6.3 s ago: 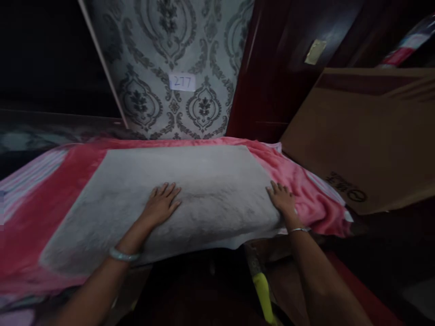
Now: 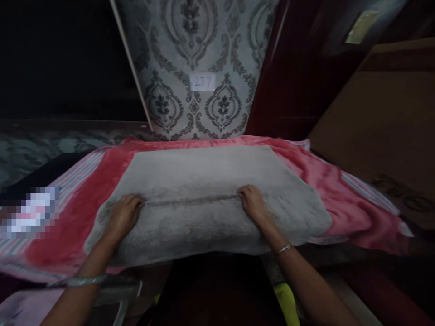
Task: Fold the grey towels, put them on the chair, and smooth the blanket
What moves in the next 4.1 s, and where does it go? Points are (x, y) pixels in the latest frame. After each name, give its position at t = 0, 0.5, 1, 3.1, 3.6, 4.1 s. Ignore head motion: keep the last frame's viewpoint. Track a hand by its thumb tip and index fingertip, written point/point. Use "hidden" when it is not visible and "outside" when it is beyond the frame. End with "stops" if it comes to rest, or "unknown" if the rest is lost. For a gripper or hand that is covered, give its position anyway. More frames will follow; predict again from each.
grey towel with stripe: (200, 198) (197, 196) (202, 197) (228, 201) (213, 189) (214, 193)
right hand: (240, 192)/(236, 195) (254, 189)/(247, 186) (295, 187)/(287, 185) unknown

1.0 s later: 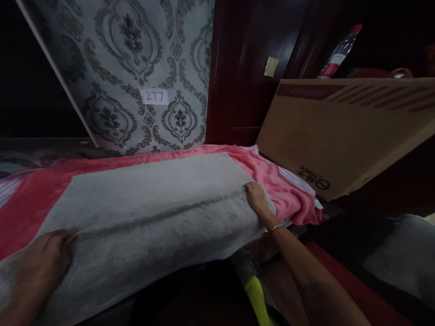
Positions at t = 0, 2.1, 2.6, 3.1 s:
grey towel with stripe: (163, 215) (184, 214) (173, 204) (177, 207)
left hand: (69, 242)/(77, 240) outside (64, 163)/(59, 155) (54, 223)/(50, 230)

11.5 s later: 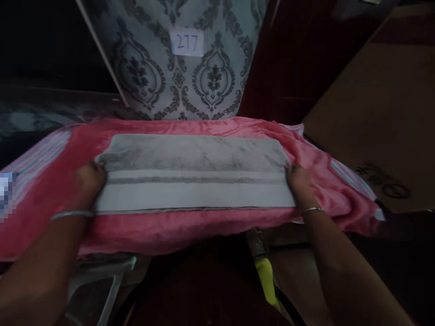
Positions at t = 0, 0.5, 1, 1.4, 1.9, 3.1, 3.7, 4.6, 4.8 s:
grey towel with stripe: (196, 172) (216, 175) (205, 175) (199, 172) stops
left hand: (102, 163)/(96, 169) (86, 188)/(89, 190) (85, 183)/(82, 185) (164, 177)/(164, 181) (134, 189)/(133, 180) (136, 201)/(127, 186) (130, 196)/(123, 184) (167, 206)/(174, 191) (191, 197)/(201, 183)

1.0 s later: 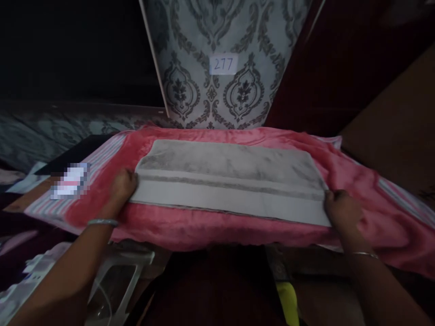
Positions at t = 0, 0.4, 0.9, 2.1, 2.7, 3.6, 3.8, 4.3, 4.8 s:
left hand: (134, 175)/(131, 176) (193, 177)/(193, 181) (168, 184)/(168, 177) (168, 196)/(162, 181) (164, 191)/(159, 180) (194, 204)/(201, 190) (216, 198)/(226, 186) (234, 153)/(233, 146) (258, 158)/(262, 153)
right hand: (328, 192)/(333, 193) (248, 192)/(243, 186) (248, 191)/(243, 189) (153, 174)/(146, 167) (170, 172)/(164, 164) (210, 182)/(205, 171) (228, 204)/(220, 189) (229, 202)/(221, 188) (252, 201)/(243, 184)

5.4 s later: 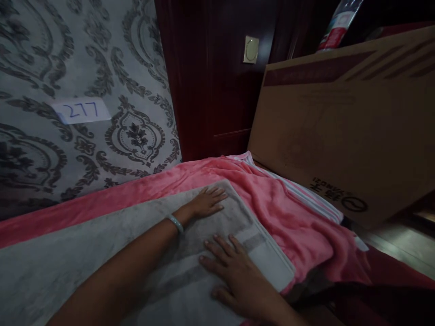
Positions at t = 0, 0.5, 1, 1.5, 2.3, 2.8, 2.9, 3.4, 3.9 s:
left hand: (224, 208)/(229, 197) (227, 188)/(224, 179) (192, 276)/(200, 246) (180, 294)/(187, 259) (216, 317)/(223, 270) (221, 241)/(227, 222) (218, 225)/(220, 208) (235, 217)/(241, 205) (213, 250)/(225, 227)
right hand: (212, 299)/(198, 260) (210, 297)/(199, 258) (217, 271)/(209, 242) (263, 230)/(264, 225) (263, 227)/(261, 223) (243, 248)/(243, 227) (243, 249)/(243, 227) (235, 251)/(236, 226) (238, 252)/(237, 228)

